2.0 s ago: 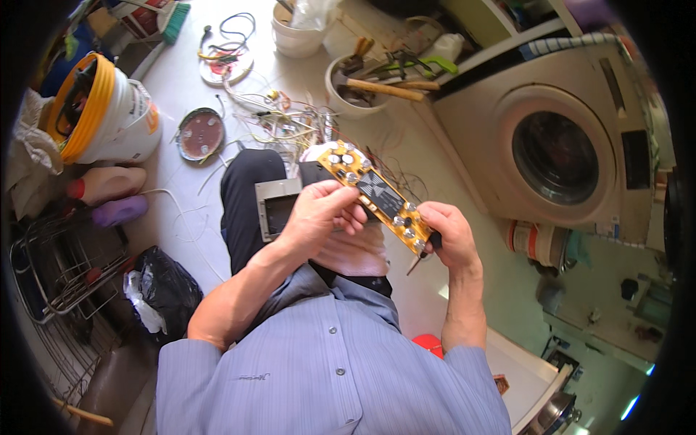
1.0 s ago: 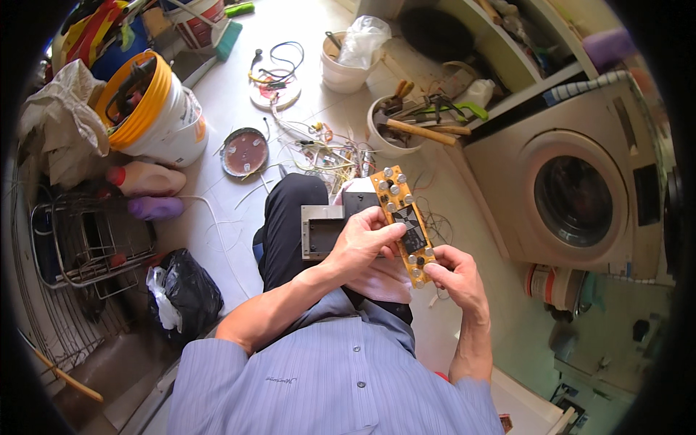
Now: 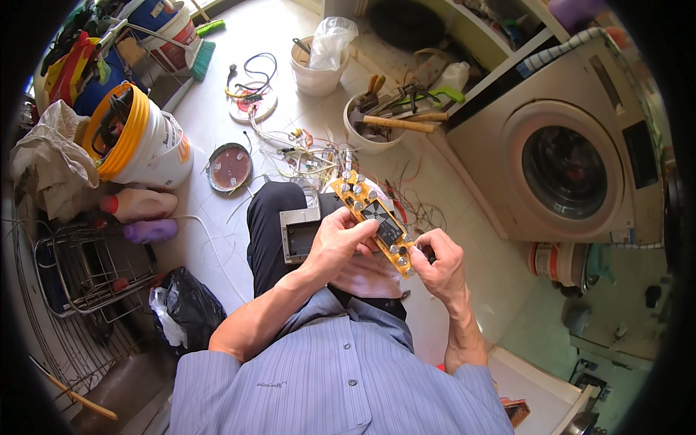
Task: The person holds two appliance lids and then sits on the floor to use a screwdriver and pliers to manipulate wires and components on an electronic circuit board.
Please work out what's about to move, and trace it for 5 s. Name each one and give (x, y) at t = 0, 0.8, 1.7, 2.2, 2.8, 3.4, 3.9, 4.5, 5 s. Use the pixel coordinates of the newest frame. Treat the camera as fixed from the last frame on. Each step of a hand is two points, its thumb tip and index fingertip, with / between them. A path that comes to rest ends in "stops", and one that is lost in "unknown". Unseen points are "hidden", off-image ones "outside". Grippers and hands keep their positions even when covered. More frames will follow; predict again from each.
yellow and green circuit board: (375, 222) (378, 228) (355, 198) (368, 203) (370, 210) (362, 210) (362, 212) (366, 207) (369, 209)
black display film: (382, 223) (381, 227) (356, 196) (369, 201) (373, 207) (366, 205) (367, 208) (370, 205) (374, 208)
left hand: (376, 222)/(375, 219) (372, 227)/(375, 219) (339, 194)/(342, 187) (356, 199)/(357, 195) (359, 203)/(360, 200) (355, 201)/(354, 200) (359, 212)/(360, 200) (370, 218)/(368, 210) (364, 220)/(365, 211)
right hand: (415, 249)/(421, 246) (414, 261)/(412, 255) (450, 232)/(444, 228) (432, 253)/(444, 227) (396, 266)/(412, 236) (385, 261)/(398, 234) (383, 259)/(399, 227) (389, 259)/(399, 234) (390, 256)/(408, 223)

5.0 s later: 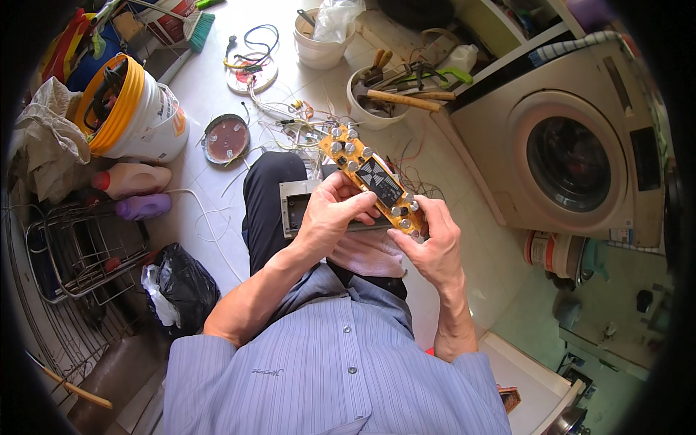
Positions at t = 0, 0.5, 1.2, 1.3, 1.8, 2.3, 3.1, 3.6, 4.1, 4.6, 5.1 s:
yellow and green circuit board: (375, 183) (373, 182) (367, 189) (367, 189) (369, 186) (368, 203) (372, 210) (385, 204) (389, 210) (394, 215) (390, 216)
left hand: (370, 194)/(371, 184) (370, 194)/(375, 182) (376, 200)/(374, 184) (378, 202)/(375, 184) (385, 208)/(374, 179) (382, 230)/(381, 186) (383, 241)/(387, 202) (396, 224)/(392, 208) (396, 230)/(395, 214) (394, 232)/(398, 217) (389, 230)/(391, 218)
right hand: (395, 233)/(415, 199) (410, 229)/(416, 204) (396, 247)/(402, 214) (393, 251)/(402, 214) (393, 236)/(397, 224) (399, 243)/(418, 213) (394, 245)/(405, 216) (394, 240)/(398, 228) (398, 246)/(399, 233) stops

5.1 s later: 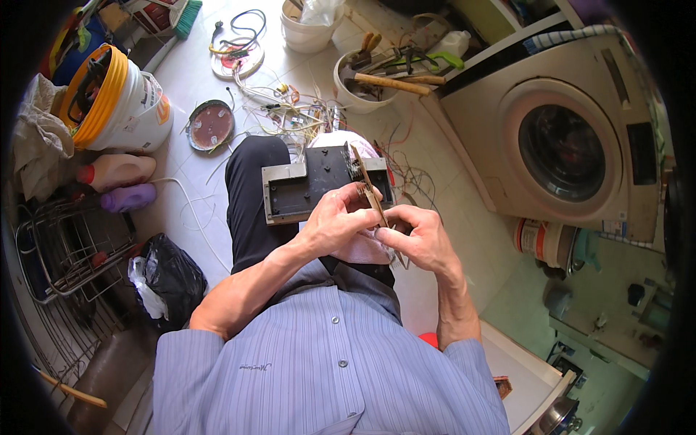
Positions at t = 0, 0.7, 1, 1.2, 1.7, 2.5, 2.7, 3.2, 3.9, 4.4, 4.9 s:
yellow and green circuit board: (376, 200) (391, 195) (392, 194) (396, 194) (394, 193) (398, 188) (411, 180) (416, 181) (417, 182) (410, 184) (407, 189)
black display film: hidden (387, 202) (390, 204) (392, 205) (389, 204) (389, 202) (398, 195) (332, 154) (213, 169) (188, 127) hidden
left hand: (375, 215)/(377, 202) (382, 209)/(390, 200) (390, 193)/(386, 205) (390, 193)/(388, 205) (387, 195)/(387, 206) (384, 205)/(386, 208) (378, 195)/(384, 199) (311, 159)/(335, 147) (202, 162)/(200, 158) (187, 131)/(179, 130) (329, 142)/(341, 131)
right hand: (381, 233)/(384, 222) (401, 218)/(392, 219) (399, 221)/(396, 221) (402, 217)/(397, 218) (405, 208)/(391, 219) (412, 188)/(396, 196) (426, 182)/(407, 186) (432, 179)/(414, 187) (430, 182)/(414, 190) (424, 184)/(407, 187) (428, 191)/(403, 189)

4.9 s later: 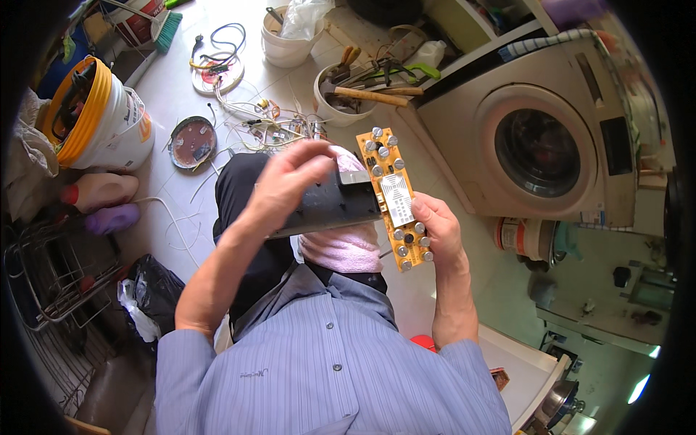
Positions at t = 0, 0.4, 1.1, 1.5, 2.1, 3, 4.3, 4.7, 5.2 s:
yellow and green circuit board: (395, 199) (395, 207) (375, 203) (377, 206) (379, 203) (358, 203) (352, 173) (357, 171) (347, 169)
red and black pliers: (394, 262) (394, 262) (394, 262) (394, 262) (394, 262) (394, 262) (396, 260) (422, 250) (492, 211)
left hand: (319, 158)/(329, 147) (376, 197)/(396, 183) (368, 203)/(383, 183) (374, 212)/(385, 188) (372, 216)/(392, 190) (351, 186)/(379, 195) (338, 162)/(364, 165) (337, 159)/(371, 163) (328, 159)/(356, 160)
right hand: (415, 199)/(391, 199) (414, 207)/(391, 209) (379, 225)/(383, 216) (381, 230)/(381, 219) (391, 232)/(400, 210) (377, 263)/(378, 263) (353, 274)/(365, 276) (372, 261)/(374, 257) (400, 219)/(386, 220)

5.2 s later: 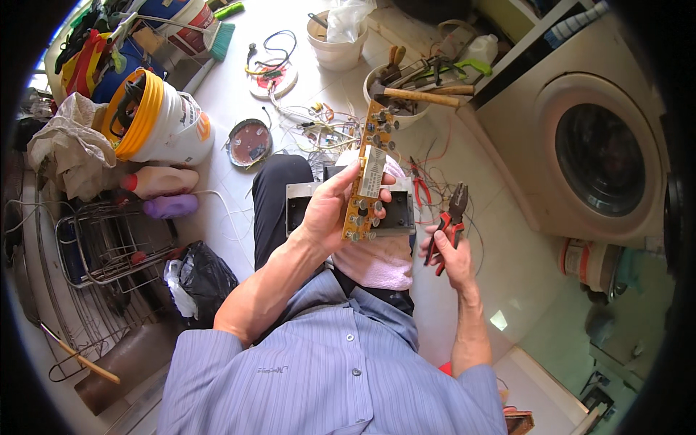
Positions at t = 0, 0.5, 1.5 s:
yellow and green circuit board: (371, 172) (357, 168) (358, 173)
red and black pliers: (449, 225) (426, 216) (409, 203)
left hand: (349, 161)/(382, 163) (343, 184)/(372, 163) (362, 208)/(376, 166)
right hand: (439, 231)/(428, 232) (431, 244)/(419, 228) (432, 235)/(433, 194)

